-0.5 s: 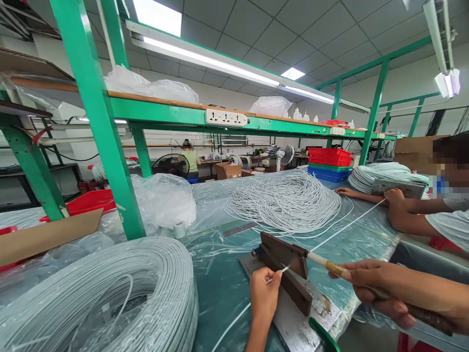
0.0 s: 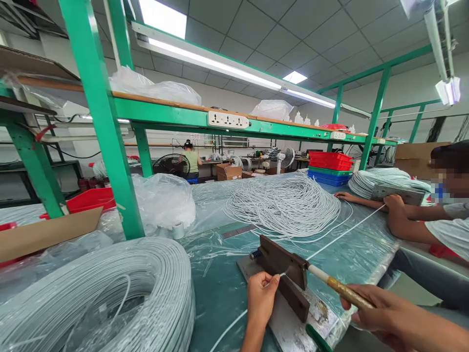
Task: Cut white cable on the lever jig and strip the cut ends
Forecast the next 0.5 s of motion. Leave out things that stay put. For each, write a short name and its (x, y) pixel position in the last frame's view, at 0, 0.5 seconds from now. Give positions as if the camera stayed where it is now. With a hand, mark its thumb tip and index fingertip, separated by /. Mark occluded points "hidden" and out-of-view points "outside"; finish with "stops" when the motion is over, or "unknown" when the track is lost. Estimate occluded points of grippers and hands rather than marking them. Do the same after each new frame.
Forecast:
white cable: (274, 280) (256, 259)
left hand: (279, 272)/(276, 287) (256, 256)/(260, 269)

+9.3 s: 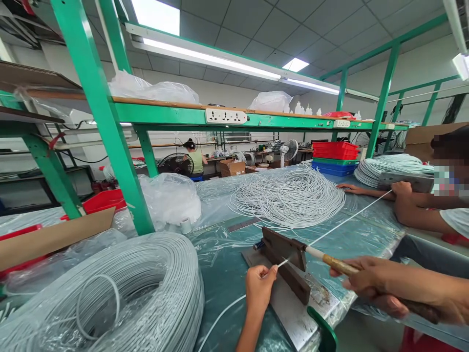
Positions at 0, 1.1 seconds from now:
white cable: (273, 269) (251, 252)
cutter lever with wooden handle: (321, 256) (313, 241)
left hand: (277, 263)/(275, 282) (255, 252)/(259, 261)
right hand: (340, 280)/(338, 278) (336, 226)/(315, 235)

